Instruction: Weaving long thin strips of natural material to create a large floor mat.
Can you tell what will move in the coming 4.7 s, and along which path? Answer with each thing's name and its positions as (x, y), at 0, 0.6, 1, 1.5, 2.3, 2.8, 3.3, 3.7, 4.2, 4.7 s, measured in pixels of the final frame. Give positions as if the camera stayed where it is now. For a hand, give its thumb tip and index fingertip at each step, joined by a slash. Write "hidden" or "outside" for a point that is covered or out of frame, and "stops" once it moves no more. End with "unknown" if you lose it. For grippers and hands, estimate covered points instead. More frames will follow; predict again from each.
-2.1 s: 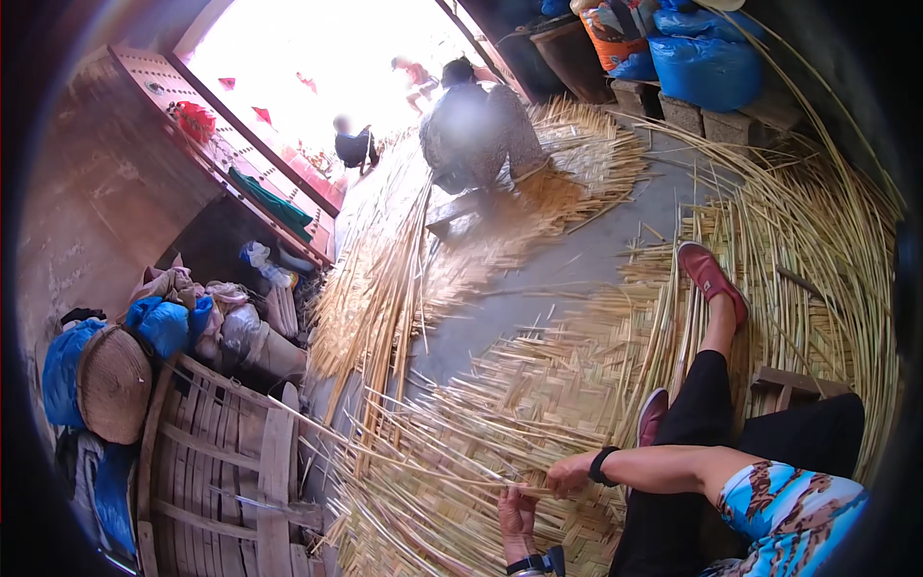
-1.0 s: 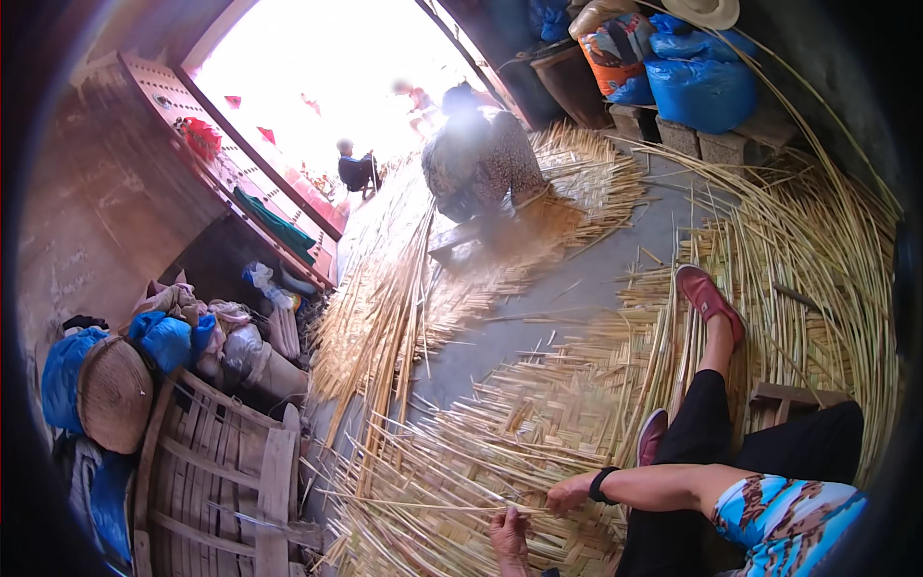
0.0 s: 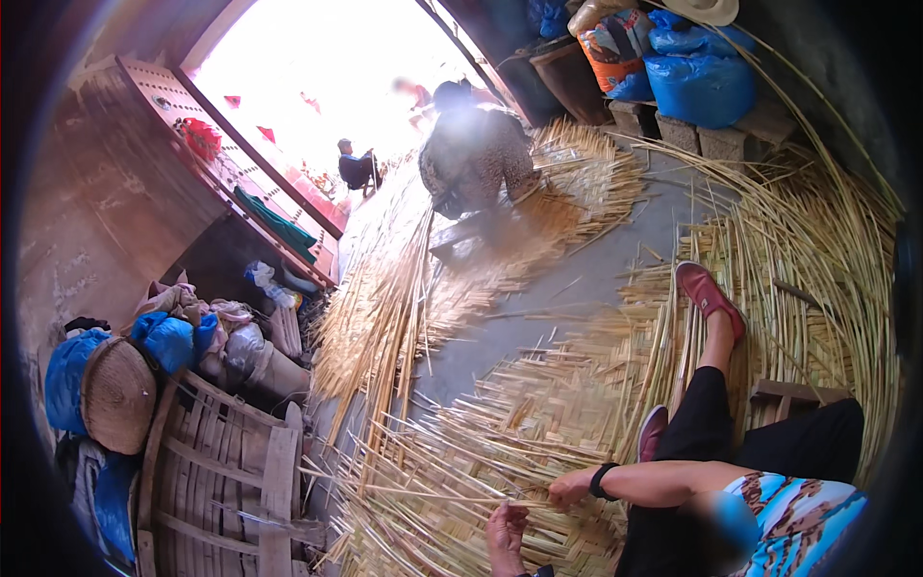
pale thin reed strip: (433, 496) (469, 476) hidden hidden hidden hidden hidden hidden hidden hidden
bundle of long loose reed strips: (808, 245) (808, 245) (808, 245) (808, 245) (808, 245) (808, 245) (876, 405) hidden hidden hidden
left hand: (502, 505)/(511, 508) (497, 511)/(497, 513) (589, 530)/(577, 523) (631, 537)/(624, 516) (558, 530)/(557, 520) (555, 544)/(559, 541) (572, 521)/(575, 520) (586, 517)/(588, 517) (593, 510)/(595, 511) (595, 511)/(597, 513)
right hand: (562, 509)/(565, 509) (563, 508)/(564, 510) (566, 506)/(564, 509) (536, 479)/(534, 479) unknown

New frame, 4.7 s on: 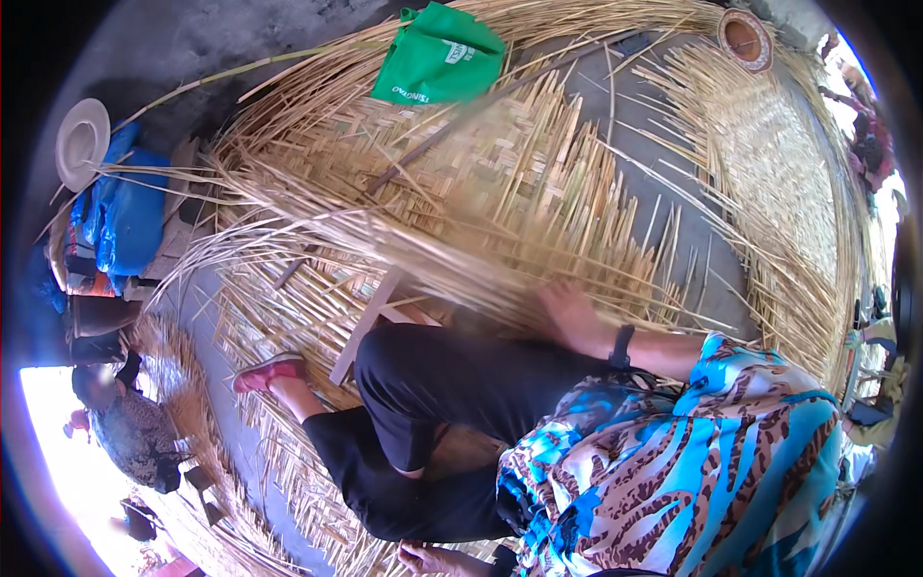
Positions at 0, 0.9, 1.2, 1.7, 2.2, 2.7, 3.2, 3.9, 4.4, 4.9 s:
bundle of long loose reed strips: (433, 257) (288, 484) stops
long tan reed strip: hidden hidden hidden hidden (420, 177) (406, 203) (258, 314) (435, 525) (420, 565) outside
left hand: (408, 529)/(413, 525) (419, 546)/(425, 543) (425, 549)/(429, 545) (425, 547)/(431, 544) (417, 546)/(426, 545) (422, 544)/(433, 544) (408, 568)/(408, 564) (430, 544)/(431, 557) outside outside
right hand: (544, 320)/(535, 283) (452, 181)/(458, 185) (389, 178)/(391, 180) (373, 230)/(374, 231) (471, 186)/(479, 189) (472, 234)/(478, 232) (377, 412)/(374, 397) (492, 488)/(439, 489) (516, 482)/(508, 482) unknown

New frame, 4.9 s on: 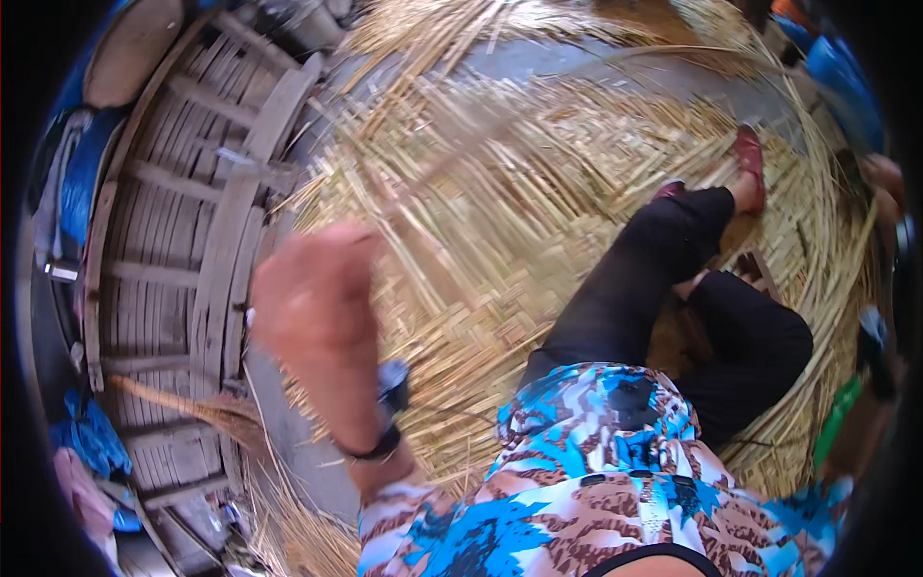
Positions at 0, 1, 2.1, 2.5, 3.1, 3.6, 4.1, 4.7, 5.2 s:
long tan reed strip: (534, 104) (583, 233) (670, 257) (690, 256) (688, 268) (686, 280) (688, 283) (711, 274) (702, 262)
left hand: (367, 245)/(362, 247) (528, 275)/(525, 282) (603, 289)/(594, 290) (613, 294)/(606, 307) (622, 288)/(614, 290) (607, 299)/(603, 304) (615, 297)/(606, 311) (603, 328)/(601, 331) (611, 303)/(607, 315)

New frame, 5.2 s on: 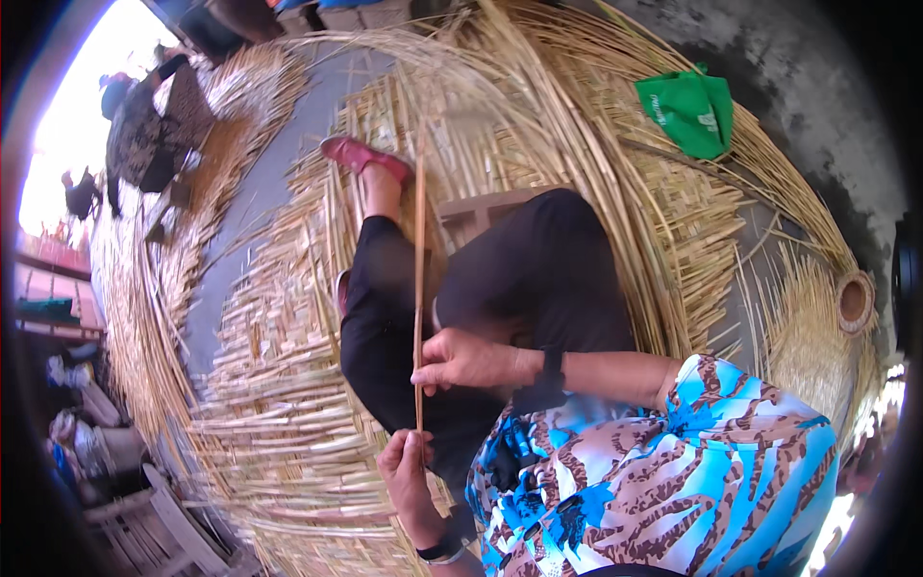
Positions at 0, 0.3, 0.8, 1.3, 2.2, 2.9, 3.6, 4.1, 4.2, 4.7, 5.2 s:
long tan reed strip: (418, 310) (418, 302) (439, 312) (431, 322) (426, 344) (427, 337) (425, 337) (421, 352) (426, 346) (429, 327) (430, 316)
left hand: (416, 433)/(428, 437) (410, 434)/(416, 439) (419, 425)/(412, 430) (412, 425)/(418, 434) (431, 427)/(428, 430) (421, 429)/(431, 436) (415, 422)/(418, 432) (412, 429)/(414, 442) (410, 426)/(410, 439) (414, 429)/(425, 449) (415, 457)/(416, 481)
right hand: (412, 376)/(417, 383) (415, 378)/(417, 384) (437, 306)/(443, 317) (427, 308)/(439, 317) (424, 331)/(429, 338) (423, 341)/(428, 347) (424, 337)/(429, 344) (418, 400)/(416, 405) (426, 396)/(424, 399) (422, 397)/(417, 403) (429, 306)/(423, 309)

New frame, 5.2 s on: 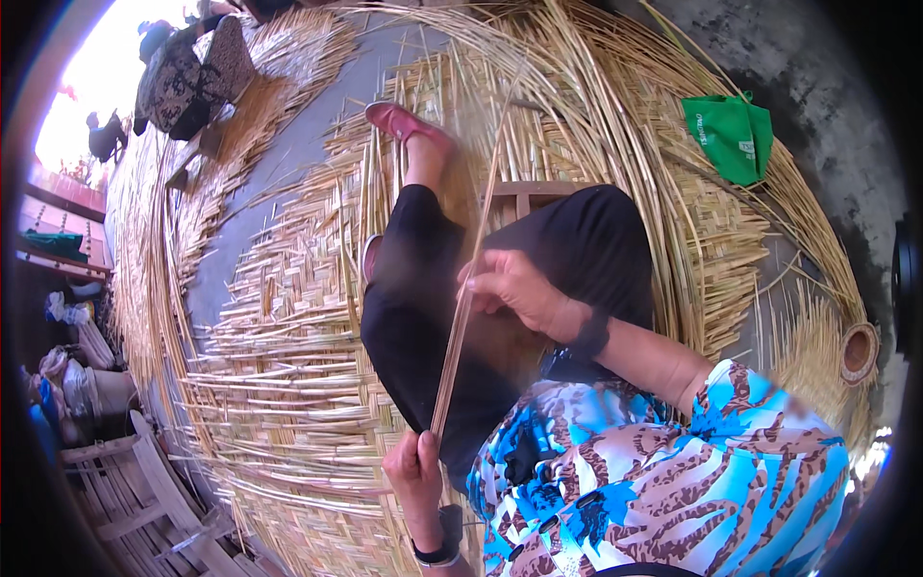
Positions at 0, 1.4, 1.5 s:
long tan reed strip: (470, 286) (405, 201) (409, 200)
left hand: (429, 431)/(424, 456) (392, 340)/(379, 334) (393, 334)/(380, 327)
right hand: (471, 276)/(464, 278) (416, 314)/(407, 323) (420, 304)/(410, 311)

